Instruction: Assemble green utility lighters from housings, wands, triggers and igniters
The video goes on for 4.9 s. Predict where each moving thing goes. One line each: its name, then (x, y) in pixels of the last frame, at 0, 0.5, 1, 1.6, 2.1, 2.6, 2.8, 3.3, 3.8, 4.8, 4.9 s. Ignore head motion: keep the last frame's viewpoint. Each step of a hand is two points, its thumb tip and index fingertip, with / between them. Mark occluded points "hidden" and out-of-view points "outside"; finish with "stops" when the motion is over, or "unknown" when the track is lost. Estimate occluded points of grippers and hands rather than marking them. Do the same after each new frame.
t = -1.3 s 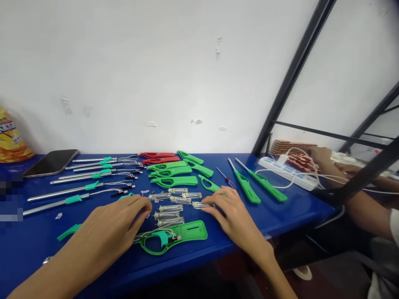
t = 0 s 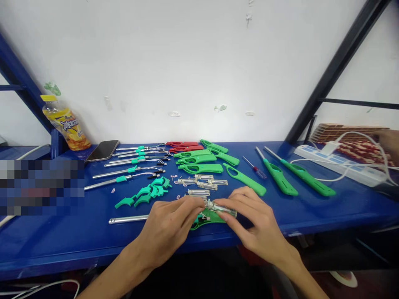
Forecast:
clear plastic fuel tank: (222, 209) (221, 214) (201, 215) (208, 216) (209, 219) (221, 203) (228, 195) (239, 196) (230, 199) (225, 204) (225, 204)
left hand: (201, 208)/(205, 206) (194, 208)/(196, 221) (180, 210)/(192, 223) (183, 210)/(191, 225) (179, 218)/(185, 230) (197, 202)/(199, 198) (198, 206)/(204, 208) (193, 206)/(194, 210) (193, 206)/(199, 214) (196, 206)/(202, 213) (196, 202)/(202, 208)
right hand: (221, 213)/(214, 204) (218, 218)/(212, 207) (215, 217)/(205, 204) (212, 219)/(202, 209) (210, 226)/(200, 214) (226, 206)/(217, 197) (232, 196)/(224, 194) (222, 199)/(236, 210) (219, 202)/(228, 211) (216, 206)/(224, 215) (216, 210)/(225, 216)

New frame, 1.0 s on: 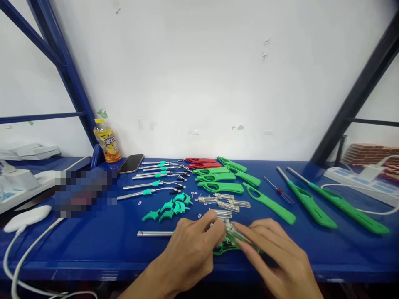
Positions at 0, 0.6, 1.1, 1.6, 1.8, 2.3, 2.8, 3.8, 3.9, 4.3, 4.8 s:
clear plastic fuel tank: (241, 238) (240, 240) (240, 244) (249, 227) (255, 219) (266, 221) (255, 223) (250, 229) (251, 229) (247, 229) (244, 228)
left hand: (206, 229)/(219, 246) (208, 230)/(217, 248) (203, 238)/(213, 252) (222, 223)/(225, 219) (223, 227)/(230, 230) (217, 226)/(218, 232) (217, 226)/(223, 236) (221, 227)/(227, 235) (220, 223)/(227, 230) (220, 223)/(231, 222) (222, 224)/(228, 228)
right hand: (242, 242)/(232, 226) (239, 244)/(229, 231) (238, 252)/(226, 237) (253, 231)/(243, 220) (259, 220)/(249, 217) (249, 222)/(264, 237) (245, 225)/(255, 237) (242, 229)/(251, 242) (242, 234)/(252, 242) (247, 231)/(243, 233) (242, 232)/(238, 230)

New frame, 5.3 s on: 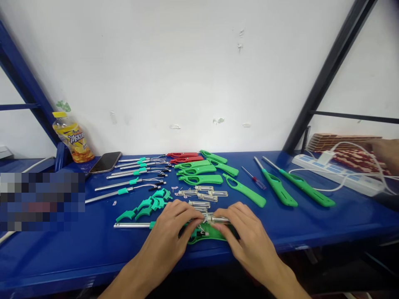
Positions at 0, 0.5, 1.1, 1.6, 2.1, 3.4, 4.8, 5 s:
left hand: (202, 217)/(206, 222) (200, 218)/(205, 225) (198, 216)/(201, 225) (196, 218)/(201, 228) (195, 218)/(200, 229) (197, 218)/(202, 226) (187, 227)/(197, 222) (187, 226)/(195, 226)

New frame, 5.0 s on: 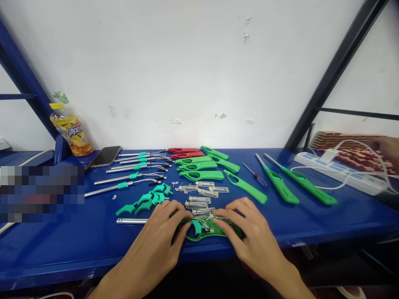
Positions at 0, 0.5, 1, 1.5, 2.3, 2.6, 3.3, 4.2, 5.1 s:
left hand: (187, 220)/(195, 221) (187, 221)/(195, 221) (187, 220)/(199, 218) (201, 238)/(207, 223) (199, 237)/(206, 224) (200, 236)/(210, 226) (200, 236)/(210, 225) (199, 235)/(209, 228) (177, 214)/(190, 203)
right hand: (219, 220)/(214, 216) (220, 219)/(214, 216) (220, 220)/(213, 216) (220, 219)/(212, 216) (222, 219)/(215, 222) (222, 220)/(215, 223) (222, 219)/(213, 221) (221, 222)/(215, 229) (262, 205)/(258, 195)

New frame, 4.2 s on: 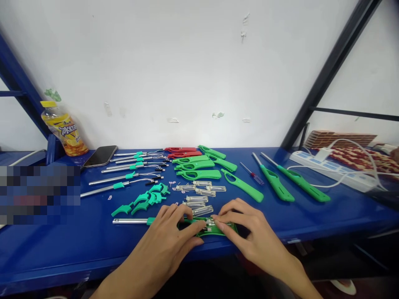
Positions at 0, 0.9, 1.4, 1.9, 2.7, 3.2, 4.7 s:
green lighter housing with metal wand: (201, 228) (197, 226) (192, 227) (191, 229) (195, 230) (205, 230) (213, 229)
green housing cover half: (243, 186) (249, 189) (206, 226) (206, 228) (208, 229) (219, 231) (232, 232)
left hand: (197, 234)/(207, 227) (174, 214)/(187, 202) (172, 217)/(179, 219) (169, 218)/(178, 220) (154, 227)/(172, 216) (180, 225)/(186, 221) (169, 218)/(187, 212)
right hand: (219, 221)/(213, 228) (258, 204)/(255, 193) (223, 234)/(212, 219) (221, 237)/(210, 220) (226, 235)/(216, 228) (222, 238)/(213, 224) (253, 261)/(229, 236)

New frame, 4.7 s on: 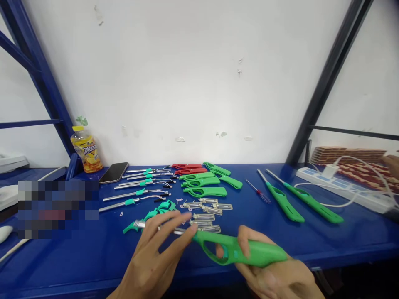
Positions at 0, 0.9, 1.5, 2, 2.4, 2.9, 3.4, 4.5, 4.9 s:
green lighter housing with metal wand: (222, 248) (246, 215) (232, 235) (208, 257) (185, 250) (188, 252) (184, 248) stops
green housing cover half: (241, 250) (258, 233) (249, 249) (227, 261) (198, 254) (202, 257) (199, 253) stops
left hand: (179, 236)/(196, 229) (178, 232)/(194, 230) (187, 244)/(203, 227) (198, 263)/(205, 254) (168, 260)/(184, 234) (174, 266)/(203, 254) (174, 265)/(203, 246) (172, 260)/(204, 245) (173, 259)/(205, 243)
right hand: (264, 283)/(238, 257) (252, 250)/(262, 255) (242, 265)/(236, 282) (239, 290)/(228, 281) (212, 220)/(207, 221) (203, 208)/(195, 208) (200, 198)/(197, 202) (221, 236)/(216, 244) (230, 250)/(215, 244)

